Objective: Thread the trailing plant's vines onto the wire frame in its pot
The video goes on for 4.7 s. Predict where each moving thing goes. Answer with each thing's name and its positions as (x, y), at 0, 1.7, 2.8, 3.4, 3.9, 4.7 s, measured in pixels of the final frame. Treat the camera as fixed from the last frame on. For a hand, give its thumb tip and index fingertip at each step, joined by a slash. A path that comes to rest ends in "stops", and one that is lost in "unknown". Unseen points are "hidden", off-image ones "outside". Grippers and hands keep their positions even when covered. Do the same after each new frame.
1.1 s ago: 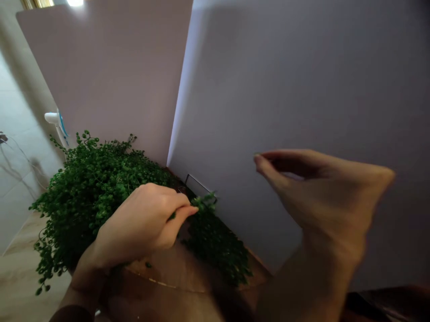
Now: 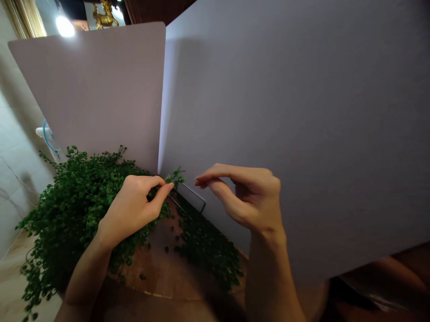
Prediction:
green vine sprig with round leaves: (172, 180) (156, 177) (175, 180) (176, 180) (168, 184) (167, 185)
left hand: (172, 186)/(166, 198) (159, 185)/(154, 194) (177, 184)/(174, 189) (176, 186)/(169, 199) (168, 191)/(162, 205) (171, 184)/(171, 190)
right hand: (213, 183)/(203, 191) (253, 169)/(259, 169) (180, 171)/(181, 171) (188, 162)/(184, 164) (213, 158)/(209, 153) (179, 177)/(178, 177)

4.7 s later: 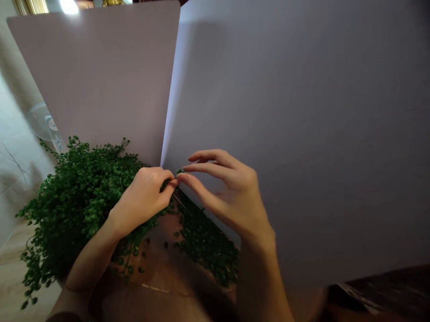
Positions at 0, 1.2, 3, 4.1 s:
green vine sprig with round leaves: (172, 181) (183, 174) (172, 175) (184, 172)
left hand: (176, 180)/(176, 187) (186, 181)/(179, 185) (170, 182)/(166, 186) (182, 179)/(179, 180)
right hand: (186, 173)/(185, 174) (202, 156)/(198, 158) (236, 167)/(231, 168) (205, 168)/(200, 166)

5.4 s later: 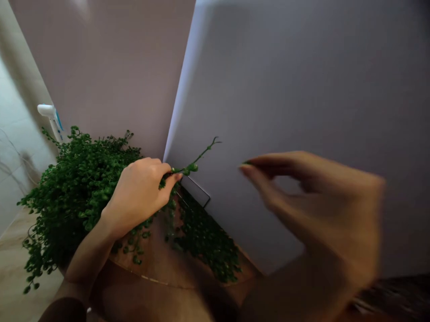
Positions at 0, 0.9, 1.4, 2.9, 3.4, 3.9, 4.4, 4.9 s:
green vine sprig with round leaves: (184, 171) (181, 171) (185, 171) (195, 186) (189, 192) (189, 192) (193, 181) (199, 180)
left hand: (179, 174)/(169, 181) (178, 173)/(169, 180) (180, 173)/(171, 181) (198, 183)/(209, 173) (196, 178)/(189, 183) (195, 175)/(186, 186) (208, 227)/(206, 221) (204, 188)/(188, 189)

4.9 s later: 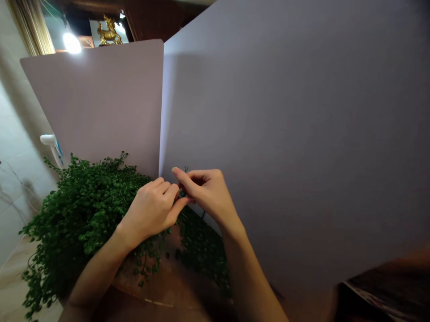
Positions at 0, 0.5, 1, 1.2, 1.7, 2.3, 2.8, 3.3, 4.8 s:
green vine sprig with round leaves: (181, 193) (184, 194) (176, 188) (180, 191) (178, 188) (181, 190) (171, 195) (178, 193) (179, 197)
left hand: (187, 200)/(174, 202) (186, 199)/(180, 207) (193, 221)/(185, 230) (197, 230)/(184, 230) (192, 204)/(176, 207) (184, 197)/(179, 202) (179, 215)/(170, 225) (192, 224)/(187, 220) (179, 193)/(180, 196)
right hand: (175, 170)/(185, 193) (178, 168)/(186, 192) (187, 158)/(191, 181) (184, 162)/(188, 182) (182, 163)/(183, 181) (182, 162)/(185, 183) (175, 164)/(177, 183) (183, 162)/(184, 180) (186, 161)/(186, 179)

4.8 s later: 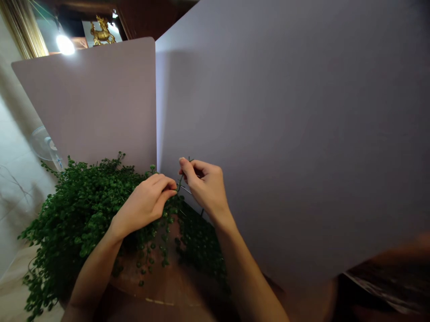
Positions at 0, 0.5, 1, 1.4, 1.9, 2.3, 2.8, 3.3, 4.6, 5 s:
green vine sprig with round leaves: (175, 196) (168, 195) (174, 191) (174, 193) (173, 193) (172, 194) (174, 193) (175, 187) (170, 192) (170, 199)
left hand: (174, 191)/(176, 195) (168, 207)/(169, 213) (187, 207)/(193, 209) (173, 189)/(170, 190) (173, 187)/(172, 184) (174, 186)/(174, 184) (170, 185)/(172, 186) (180, 193)/(182, 197) (171, 182)/(173, 179) (176, 187)/(172, 171)
right hand: (180, 159)/(181, 178) (179, 159)/(178, 175) (180, 158)/(181, 176) (181, 159)/(182, 176) (177, 164)/(181, 182) (177, 165)/(182, 184) (190, 156)/(190, 174) (188, 157)/(186, 174) (195, 151)/(189, 170) (188, 153)/(183, 171)

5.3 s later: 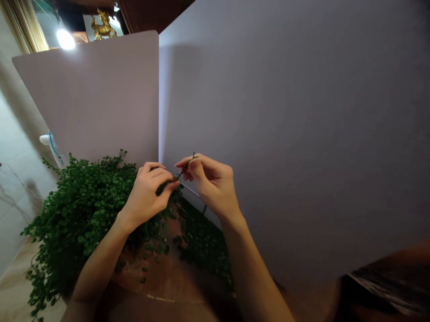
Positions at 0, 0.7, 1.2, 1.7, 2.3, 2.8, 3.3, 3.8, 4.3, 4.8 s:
green vine sprig with round leaves: (174, 192) (166, 184) (168, 182) (166, 172) (116, 192) (145, 194) (153, 195) (152, 194) (150, 196) (144, 195)
left hand: (177, 183)/(177, 184) (169, 172)/(163, 181) (169, 174)/(161, 184) (162, 176)/(154, 189) (115, 161)/(117, 180) (149, 165)/(147, 182) (157, 169)/(155, 186) (157, 167)/(154, 183) (153, 175)/(146, 198) (151, 169)/(149, 186)
right hand: (191, 157)/(179, 170) (172, 172)/(172, 176) (176, 159)/(176, 163) (182, 157)/(182, 162) (195, 151)/(193, 159) (184, 182)/(187, 180) (176, 182)/(170, 179) (173, 179)/(171, 177) (190, 169)/(185, 171) (178, 194)/(183, 198)

